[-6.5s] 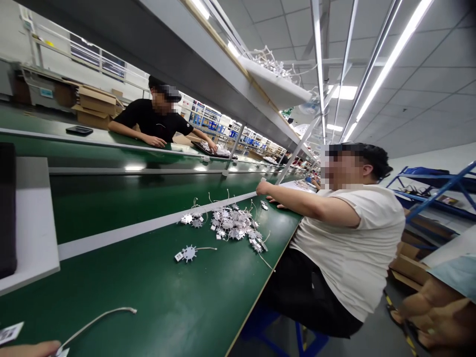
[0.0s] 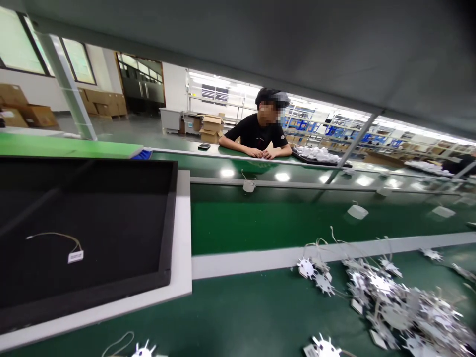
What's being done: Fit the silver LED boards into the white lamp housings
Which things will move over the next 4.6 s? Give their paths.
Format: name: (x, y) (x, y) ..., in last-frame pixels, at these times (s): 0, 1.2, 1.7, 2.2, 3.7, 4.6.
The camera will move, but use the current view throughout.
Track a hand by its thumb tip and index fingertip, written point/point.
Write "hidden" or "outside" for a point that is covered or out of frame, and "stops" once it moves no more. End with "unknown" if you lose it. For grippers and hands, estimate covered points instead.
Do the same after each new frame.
silver LED board with wire and QR tag: hidden hidden hidden (164, 238) (236, 343) outside
round white lamp housing: (249, 185) (249, 185) (231, 186) (247, 262) outside outside

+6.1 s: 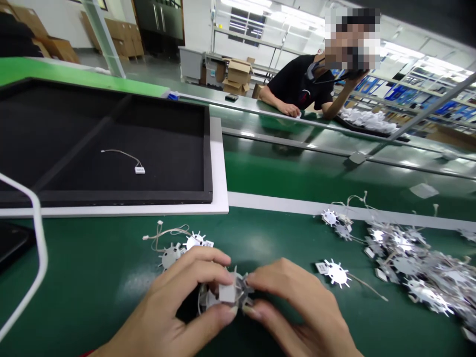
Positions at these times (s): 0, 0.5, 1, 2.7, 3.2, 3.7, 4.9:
silver LED board with wire and QR tag: (237, 291) (232, 284) (234, 273) (226, 302) (228, 309) (223, 306) (229, 311)
round white lamp housing: (213, 299) (214, 300) (218, 304) (210, 313) (209, 324) (200, 316) (218, 317)
left hand: (221, 294)/(229, 286) (228, 303)/(221, 288) (220, 276)/(220, 304) (229, 292)/(236, 280) (231, 330)/(236, 288) (235, 310)/(239, 288) (232, 317)/(236, 287)
right hand: (251, 306)/(246, 289) (247, 294)/(239, 292) (262, 282)/(250, 283) (265, 305)/(244, 297) unknown

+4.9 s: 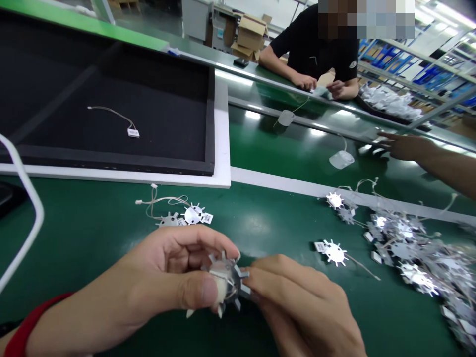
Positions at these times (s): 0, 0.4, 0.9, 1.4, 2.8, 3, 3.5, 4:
silver LED board with wire and QR tag: (227, 282) (230, 275) (230, 269) (223, 276) (222, 273) (222, 270) (220, 278) (218, 275)
round white lamp housing: (216, 288) (218, 278) (219, 275) (220, 277) (220, 272) (220, 271) (220, 298) (219, 291)
left hand: (232, 289)/(236, 259) (233, 272)/(230, 255) (227, 286)/(236, 245) (209, 280)/(229, 262) (208, 285)/(239, 265) (215, 286)/(239, 259) (216, 303)/(229, 257) (224, 305)/(226, 257)
right hand: (252, 284)/(227, 287) (237, 295)/(236, 287) (244, 263)/(242, 288) (235, 267)/(248, 295) (259, 266)/(249, 284) (254, 266)/(244, 274) (264, 271)/(247, 287) (267, 270)/(244, 268)

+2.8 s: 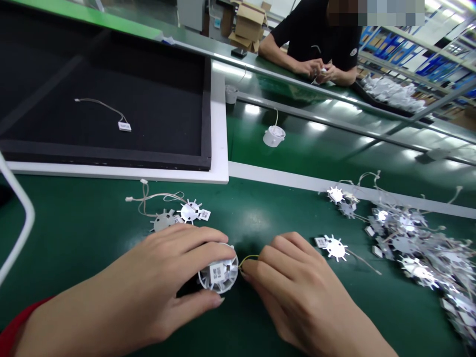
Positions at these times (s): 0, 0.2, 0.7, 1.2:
round white lamp housing: (218, 270) (218, 269) (218, 296) (216, 290)
left hand: (206, 282)/(237, 262) (213, 284)/(237, 256) (213, 302)/(227, 254) (221, 305)/(224, 255)
right hand: (258, 263)/(248, 281) (253, 264)/(242, 271) (263, 268)/(245, 286) (267, 268)/(242, 267)

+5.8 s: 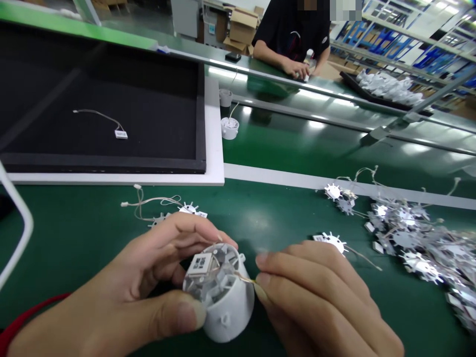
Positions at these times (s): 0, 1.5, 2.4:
right hand: (257, 293)/(251, 285) (249, 263)/(249, 286) (249, 277)/(238, 273)

